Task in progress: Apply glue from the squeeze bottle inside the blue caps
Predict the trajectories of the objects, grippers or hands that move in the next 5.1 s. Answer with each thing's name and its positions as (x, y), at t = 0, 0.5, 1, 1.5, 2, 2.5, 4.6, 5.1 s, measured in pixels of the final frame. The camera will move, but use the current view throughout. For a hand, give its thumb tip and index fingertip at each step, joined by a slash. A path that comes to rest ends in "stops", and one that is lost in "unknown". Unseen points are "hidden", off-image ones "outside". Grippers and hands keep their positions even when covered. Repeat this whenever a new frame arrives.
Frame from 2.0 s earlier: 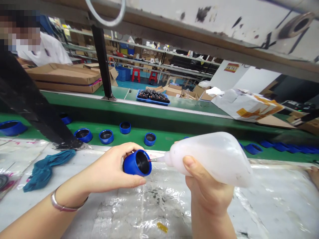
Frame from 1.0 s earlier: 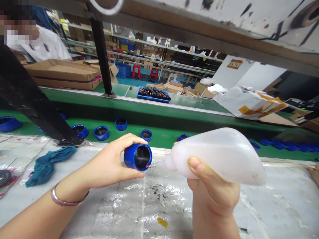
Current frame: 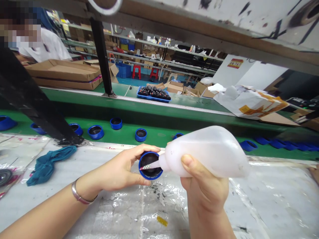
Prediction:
translucent white squeeze bottle: (205, 153) (209, 151) (210, 150) (216, 151) (220, 156) (237, 154) (245, 148) (240, 147)
blue cap with black interior: (151, 165) (153, 169) (153, 169) (152, 169) (151, 169) (148, 164) (93, 129) (93, 129)
blue cap with black interior: (116, 123) (116, 123) (116, 123) (116, 123) (116, 123) (116, 123) hidden (133, 133)
left hand: (153, 186)/(162, 152) (156, 191)/(163, 155) (157, 195)/(158, 160) (157, 197)/(152, 161) (158, 199)/(150, 161) (155, 188)/(149, 156) (100, 116)/(96, 114) (138, 140)/(136, 129)
right hand: (183, 153)/(186, 150) (185, 149)/(193, 146) (188, 146)/(198, 142) (189, 145)/(201, 143) (194, 151)/(206, 149) (209, 146)/(221, 140) (228, 148)/(222, 150) (222, 142)/(219, 141)

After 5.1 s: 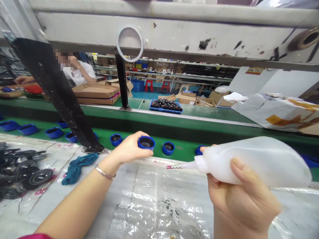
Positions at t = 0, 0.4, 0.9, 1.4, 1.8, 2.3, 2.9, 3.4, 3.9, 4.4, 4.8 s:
translucent white squeeze bottle: (254, 163) (241, 164) (229, 162) (230, 163) (234, 164) (234, 163) (235, 163) (236, 165) (237, 167) stops
blue cap with black interior: (146, 143) (156, 166) (156, 169) (155, 168) (155, 170) (155, 170) (156, 172) (155, 172) (155, 172) (156, 172) (158, 170)
left hand: (151, 151)/(149, 140) (162, 183)/(160, 168) (163, 189)/(160, 174) (162, 188)/(159, 174) (160, 190)/(160, 174) (161, 191)/(161, 172) (160, 194)/(160, 172) (160, 195)/(163, 167) (160, 194)/(163, 166) (162, 196)/(163, 165) (162, 196)/(166, 163)
right hand: (234, 157)/(232, 155) (218, 156)/(237, 141) (202, 157)/(213, 153) (205, 158)/(215, 156) (208, 158)/(216, 155) (208, 159)/(217, 155) (208, 159)/(217, 157) (207, 162)/(219, 160) (208, 166)/(217, 164) (206, 170)/(211, 166) (210, 171)/(213, 169)

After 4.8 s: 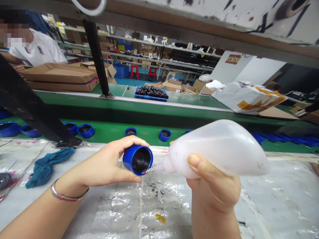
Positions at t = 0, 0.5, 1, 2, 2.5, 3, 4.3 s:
translucent white squeeze bottle: (217, 149) (214, 149) (208, 148) (217, 146) (213, 148) (228, 146) (254, 138)
blue cap with black interior: (138, 159) (146, 162) (152, 170) (152, 170) (152, 170) (150, 168) (122, 126)
left hand: (145, 184)/(149, 150) (148, 184)/(155, 150) (152, 192)/(163, 155) (155, 201)/(153, 162) (156, 202)/(151, 162) (154, 198)/(149, 160) (126, 126)/(118, 117)
right hand: (190, 154)/(193, 152) (187, 155)/(192, 151) (184, 152)/(190, 148) (190, 143)/(196, 144) (185, 146)/(192, 145) (201, 140)/(214, 140) (241, 133)/(231, 133)

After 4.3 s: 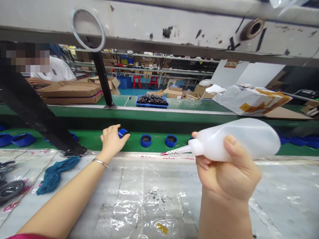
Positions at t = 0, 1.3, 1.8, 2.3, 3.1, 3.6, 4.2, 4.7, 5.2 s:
translucent white squeeze bottle: (235, 140) (260, 141) (262, 143) (268, 143) (228, 142) (205, 145) (209, 148) (213, 151) hidden
blue cap with black interior: (146, 140) (146, 140) (146, 140) (146, 140) (147, 142) (148, 143) (148, 144) (148, 146) (149, 149)
left hand: (127, 134)/(120, 126) (141, 140)/(136, 129) (162, 142)/(159, 137) (142, 143)/(135, 131) (149, 148)/(151, 134) (151, 150)/(152, 134) (151, 150)/(154, 135) (151, 152)/(154, 136) (153, 158)/(155, 140)
right hand: (223, 136)/(218, 136) (252, 135)/(239, 139) (258, 135)/(241, 139) (258, 135)/(246, 139) (210, 137)/(217, 131) (184, 140)/(193, 142) (180, 147)/(193, 144) (187, 150)/(206, 137) unknown

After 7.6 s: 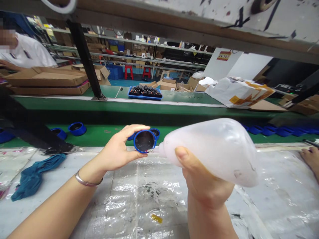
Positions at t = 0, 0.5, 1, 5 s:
translucent white squeeze bottle: hidden (256, 141) (242, 135) hidden
blue cap with black interior: (145, 141) (128, 125) hidden (62, 130)
blue cap with black interior: (130, 137) (130, 137) (130, 137) (140, 146)
left hand: (149, 154)/(149, 130) (134, 134)/(128, 118) unknown

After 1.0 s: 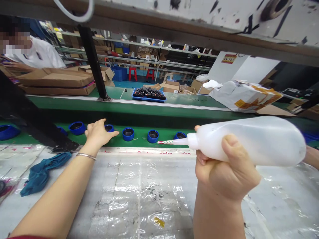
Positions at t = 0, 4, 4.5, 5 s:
blue cap with black interior: (128, 134) (146, 147) (149, 146) (155, 154)

